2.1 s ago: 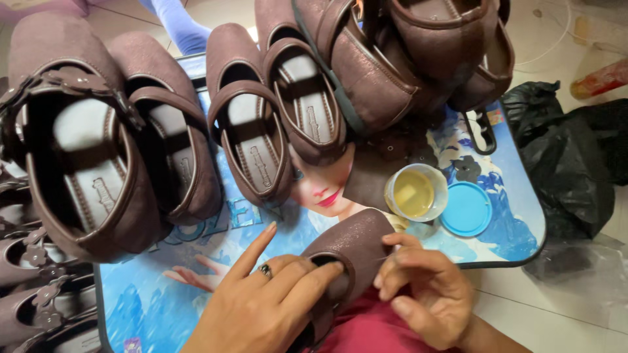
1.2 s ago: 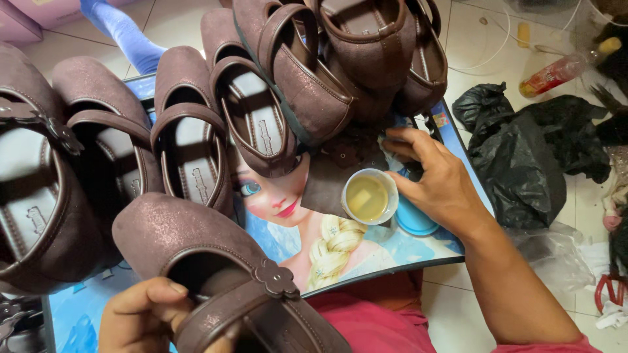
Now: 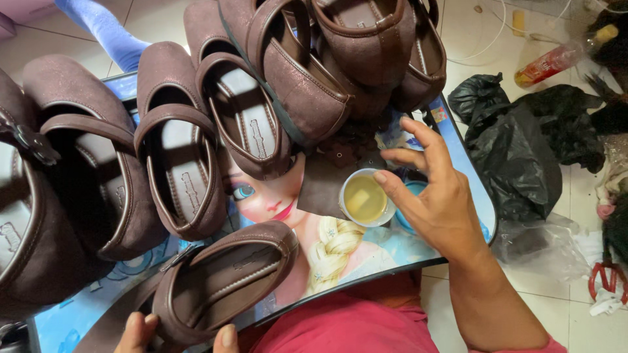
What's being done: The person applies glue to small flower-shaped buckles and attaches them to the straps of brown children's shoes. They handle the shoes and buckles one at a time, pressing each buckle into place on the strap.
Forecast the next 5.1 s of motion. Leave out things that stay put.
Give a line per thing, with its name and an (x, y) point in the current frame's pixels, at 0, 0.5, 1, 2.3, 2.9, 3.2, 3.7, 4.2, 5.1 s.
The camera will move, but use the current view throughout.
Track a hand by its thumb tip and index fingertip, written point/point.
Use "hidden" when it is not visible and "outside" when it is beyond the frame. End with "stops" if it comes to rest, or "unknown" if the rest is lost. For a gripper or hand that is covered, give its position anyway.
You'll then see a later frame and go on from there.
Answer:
brown strapped children's shoe: (201, 289) (172, 293) stops
brown flower-shaped buckle: hidden (359, 156) (358, 155) (322, 279) (324, 279) (321, 283) stops
clear plastic cup of yellow glue: (368, 198) (353, 211) stops
left hand: (222, 317)/(140, 318) (243, 302)/(183, 300) (295, 310)/(292, 307) (313, 283)/(309, 266) (308, 289)/(308, 258) (305, 289)/(305, 261) (305, 287)/(307, 260) (308, 291)/(308, 265) (305, 290)/(305, 266)
right hand: (383, 180)/(411, 129) (374, 148)/(394, 116) (367, 156)/(389, 116) (338, 258)/(353, 214) (345, 302)/(333, 282) (343, 296)/(321, 282) (349, 303)/(329, 287) (327, 256)/(335, 214) (334, 300)/(355, 252)

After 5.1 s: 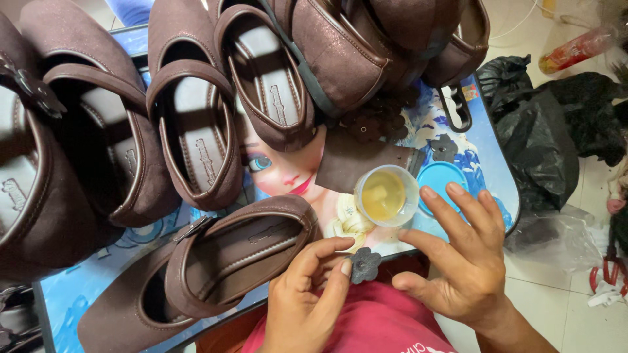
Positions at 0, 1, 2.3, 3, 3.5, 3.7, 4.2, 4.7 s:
brown strapped children's shoe: (202, 271) (202, 271) (187, 277) (164, 318) (158, 319) (144, 322) (138, 328) (145, 337)
brown flower-shaped buckle: (363, 265) (360, 264) (177, 352) outside outside outside outside outside
left hand: (346, 269)/(346, 244) (345, 267)/(345, 242) (159, 347)/(126, 352) outside outside outside outside outside
right hand: (390, 280)/(407, 231) outside/(372, 281) (254, 316)/(238, 263) outside/(165, 299) (198, 338)/(173, 277) (191, 334)/(164, 275) (198, 335)/(167, 280) outside/(153, 303)

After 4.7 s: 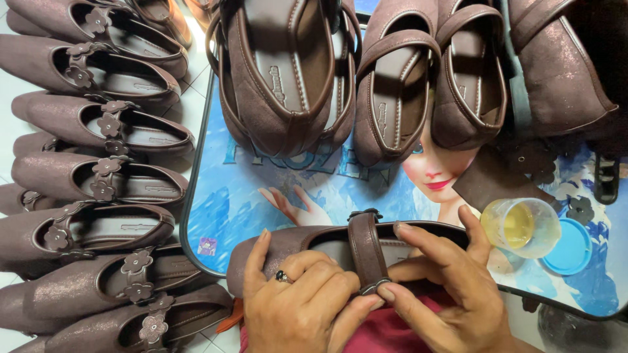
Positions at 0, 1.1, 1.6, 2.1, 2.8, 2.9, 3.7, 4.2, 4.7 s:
brown strapped children's shoe: (348, 257) (334, 220) stops
brown flower-shaped buckle: (374, 287) (355, 260) stops
brown flower-shaped buckle: hidden hidden hidden (597, 228) (483, 271) (486, 270) (475, 265) (460, 264) (457, 272)
left hand: (374, 302)/(350, 287) (362, 262)/(335, 246) (359, 256)/(341, 253) (447, 321)/(441, 295) (477, 277)/(484, 263) (479, 276)/(486, 261) (459, 269)/(462, 235) (443, 268)/(446, 229) (441, 272)/(443, 232)
right hand: (385, 296)/(404, 230) (590, 189)/(620, 166) (590, 185)/(561, 154) (607, 248)/outside (531, 249)/(556, 215) (529, 249)/(552, 217) (549, 318)/(536, 285) (490, 295)/(481, 269) (491, 302)/(479, 276)

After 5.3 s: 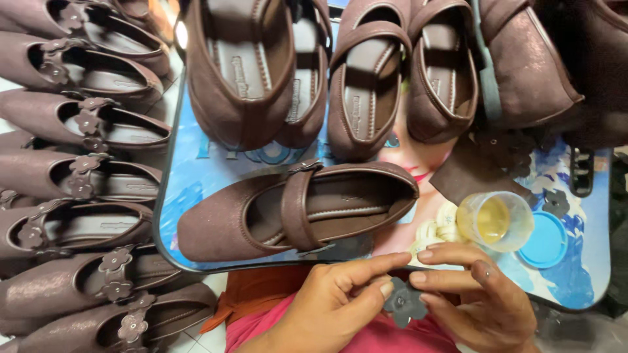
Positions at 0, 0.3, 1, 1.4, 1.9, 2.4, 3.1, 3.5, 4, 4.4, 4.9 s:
brown strapped children's shoe: (297, 211) (297, 211) (275, 214) (273, 213) (269, 208) (275, 207) (292, 215) (302, 216) stops
brown flower-shaped buckle: (318, 250) (318, 250) hidden hidden hidden (284, 252) (311, 258) (317, 259) stops
brown flower-shaped buckle: (403, 302) (371, 273) (254, 254) (248, 250) (250, 240) (253, 231) (294, 242) (300, 245) stops
brown flower-shaped buckle: hidden hidden hidden hidden hidden hidden hidden hidden (505, 270) (472, 255) (470, 260)
left hand: (389, 287)/(408, 260) (312, 298)/(327, 276) (252, 251)/(241, 193) (264, 250)/(249, 195) (263, 246)/(247, 191) (272, 233)/(254, 179) (283, 257)/(252, 197) unknown
right hand: (421, 294)/(485, 260) (400, 276)/(429, 206) (298, 250)/(296, 161) (292, 245)/(288, 163) (293, 237)/(299, 153) (412, 218)/(469, 146) (541, 175)/(557, 141) (554, 174)/(550, 153) (527, 284)/(564, 236) (489, 269)/(495, 251) (475, 286)/(473, 262)

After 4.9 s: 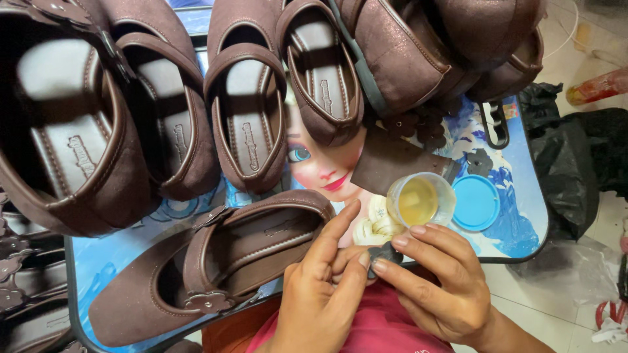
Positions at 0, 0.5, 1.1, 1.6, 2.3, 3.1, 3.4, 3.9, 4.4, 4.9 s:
brown strapped children's shoe: (211, 265) (211, 265) (211, 265) (220, 252) (232, 272) (228, 282) (227, 283) (232, 282) (236, 279) (236, 279)
brown flower-shaped buckle: (383, 260) (382, 262) (387, 296) (348, 249) (232, 334) (228, 340) (266, 337) (268, 318) (256, 319) (253, 316)
left hand: (363, 260)/(353, 204) (366, 261)/(353, 206) (367, 286)/(360, 221) (143, 252)/(125, 246) (205, 319)/(196, 284) (200, 339)/(198, 297) (188, 341)/(197, 300) (210, 336)/(204, 305) (239, 335)/(215, 302) (238, 329)/(215, 302)
right hand: (398, 282)/(382, 263) (415, 269)/(404, 255) (406, 286)/(459, 246) (378, 251)/(393, 191) (270, 324)/(236, 237) (258, 324)/(220, 248) (292, 316)/(271, 232) (300, 309)/(301, 257) (297, 305)/(299, 258) (294, 308)/(297, 263)

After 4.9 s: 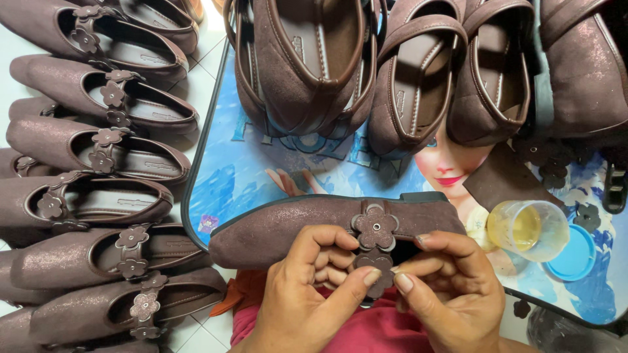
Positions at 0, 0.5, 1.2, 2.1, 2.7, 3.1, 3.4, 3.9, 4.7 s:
brown strapped children's shoe: (337, 235) (336, 235) (342, 224) (399, 235) (406, 231) (403, 232) (404, 232) (398, 235) (389, 241)
brown flower-shaped buckle: hidden hidden (367, 285) (405, 282) (402, 255) (402, 254) (404, 249) (391, 254) (381, 255)
brown flower-shaped buckle: (375, 272) (374, 271) (372, 245) (456, 237) (441, 221) (445, 218) (445, 217) (431, 217) (421, 224)
left hand: (371, 276)/(350, 244) (370, 278)/(351, 241) (371, 253)/(343, 195) (462, 248)/(459, 181) (408, 254)/(403, 182) (406, 256)/(396, 198) (407, 263)/(398, 197) (385, 275)/(402, 196) (393, 289)/(410, 188)
right hand: (407, 281)/(426, 241) (406, 280)/(425, 241) (374, 315)/(422, 247) (476, 308)/(581, 284) (444, 255)/(487, 218) (437, 241)/(461, 214) (447, 256)/(547, 213) (483, 328)/(513, 286) (475, 340)/(465, 325)

